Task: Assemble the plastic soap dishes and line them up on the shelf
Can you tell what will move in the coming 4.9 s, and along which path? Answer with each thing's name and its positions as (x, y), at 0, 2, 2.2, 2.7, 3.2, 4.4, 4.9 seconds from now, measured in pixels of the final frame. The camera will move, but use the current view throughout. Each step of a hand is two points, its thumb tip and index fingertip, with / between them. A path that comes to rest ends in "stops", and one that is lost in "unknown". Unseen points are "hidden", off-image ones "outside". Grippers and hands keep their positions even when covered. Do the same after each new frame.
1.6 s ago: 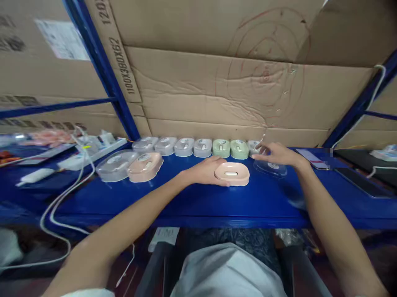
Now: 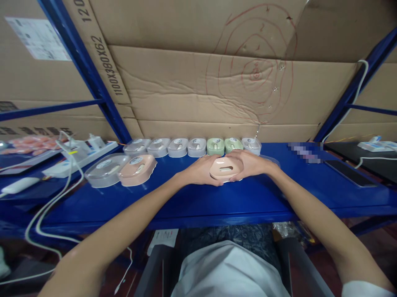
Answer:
pink soap dish tray: (226, 167) (234, 150) (232, 156) (227, 166) stops
white soap dish base: hidden (226, 172) (226, 172) (228, 177) (228, 179) (228, 180) hidden
left hand: (223, 186)/(226, 161) (220, 184)/(222, 157) (220, 185)/(222, 156) (220, 185)/(220, 152) (220, 185)/(222, 157) (220, 185)/(225, 163) (220, 184)/(224, 163)
right hand: (231, 182)/(222, 161) (239, 144)/(232, 154) (236, 155)/(231, 156) (233, 175)/(226, 159) (232, 178)/(227, 160) (233, 182)/(228, 161) (232, 182)/(228, 161)

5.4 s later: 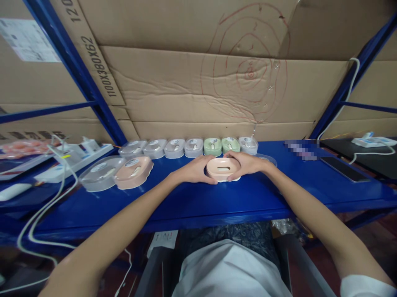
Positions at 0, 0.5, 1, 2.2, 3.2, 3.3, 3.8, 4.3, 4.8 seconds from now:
clear plastic lid with sticker: (265, 161) (265, 161) (265, 161) (261, 160) (233, 154) (228, 159) (226, 165) stops
left hand: (218, 184)/(219, 166) (218, 185)/(220, 165) (219, 187)/(219, 166) (220, 184)/(220, 165) (222, 183)/(221, 158) (223, 183)/(223, 155) (223, 182)/(223, 153) (223, 181)/(224, 158) (224, 181)/(226, 156)
right hand: (229, 181)/(224, 161) (229, 182)/(224, 162) (229, 182)/(223, 163) (254, 169)/(251, 154) (229, 165)/(222, 150) (225, 169)/(217, 154) (222, 177)/(214, 161) (223, 177)/(214, 161) (223, 163)/(217, 159)

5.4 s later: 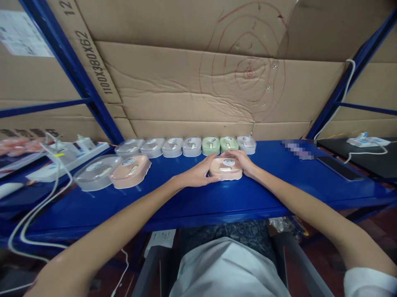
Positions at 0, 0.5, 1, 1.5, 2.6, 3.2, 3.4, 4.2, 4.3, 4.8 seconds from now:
pink soap dish tray: (226, 169) (224, 169) (223, 166) (222, 162) (217, 164) stops
clear plastic lid with sticker: (226, 166) (224, 166) (224, 164) (223, 161) (218, 163) stops
left hand: (222, 180)/(223, 155) (222, 183)/(224, 153) (222, 180)/(226, 151) (225, 171)/(218, 143) (216, 155)/(212, 156) (215, 152)/(216, 154) stops
right hand: (226, 151)/(223, 156) (222, 154)/(221, 156) (223, 149)/(224, 150) (225, 145)/(229, 154) (218, 155)/(221, 154) stops

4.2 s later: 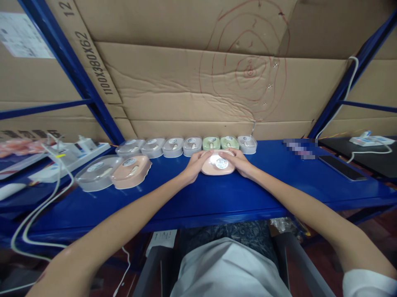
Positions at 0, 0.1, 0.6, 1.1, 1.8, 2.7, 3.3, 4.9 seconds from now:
pink soap dish tray: (218, 163) (218, 163) (218, 163) (218, 163) (218, 163) (218, 163) (218, 163) (183, 168)
clear plastic lid with sticker: (218, 162) (218, 162) (219, 162) (219, 162) (219, 162) (218, 162) (219, 161) (184, 163)
left hand: (215, 150)/(216, 154) (215, 150)/(217, 154) (215, 151)/(216, 154) (214, 150)/(216, 155) (214, 150)/(217, 154) (214, 151)/(215, 155) (217, 156)/(215, 150) (193, 171)/(182, 154)

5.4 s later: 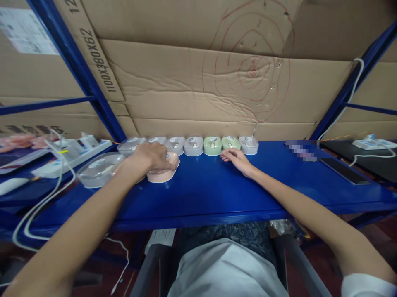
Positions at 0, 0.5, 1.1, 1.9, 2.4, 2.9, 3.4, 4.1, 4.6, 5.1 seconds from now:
lavender-gray soap dish: (249, 145) (249, 145) (249, 145) (249, 145) (250, 145) (251, 147) (258, 152) (237, 167) (223, 170) (223, 170)
clear plastic lid with sticker: (249, 142) (249, 142) (249, 142) (249, 142) (250, 141) (251, 143) (257, 148) (237, 163) (222, 166) (223, 166)
left hand: (179, 173)/(164, 162) (183, 170)/(163, 163) (183, 165)/(161, 161) (179, 162)/(161, 161) (177, 162)/(160, 160) (186, 158)/(168, 152) (219, 162)/(217, 153) (225, 179)/(223, 153) (223, 185)/(223, 154) (224, 185)/(223, 154)
right hand: (221, 151)/(221, 156) (221, 151)/(221, 157) (221, 151)/(220, 158) (220, 151)/(220, 158) (232, 148)/(233, 145) (246, 149)/(253, 145) (250, 155)/(258, 146) (241, 177)/(229, 157) (226, 184)/(214, 157) (225, 183)/(214, 158)

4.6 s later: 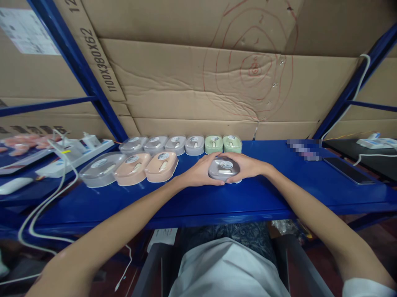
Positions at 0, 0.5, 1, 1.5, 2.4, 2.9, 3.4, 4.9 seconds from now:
clear plastic lid with sticker: (224, 166) (224, 166) (225, 165) (229, 157) (257, 146) (257, 146) hidden (259, 147)
left hand: (225, 185)/(225, 154) (226, 185)/(225, 153) (226, 184)/(225, 153) (226, 185)/(220, 147) (226, 185)/(223, 160) stops
right hand: (228, 184)/(216, 157) (226, 182)/(215, 157) (227, 181)/(216, 157) (230, 170)/(221, 154) (250, 148)/(260, 143) (249, 150)/(259, 143) (243, 141)/(248, 134) (218, 177)/(214, 160)

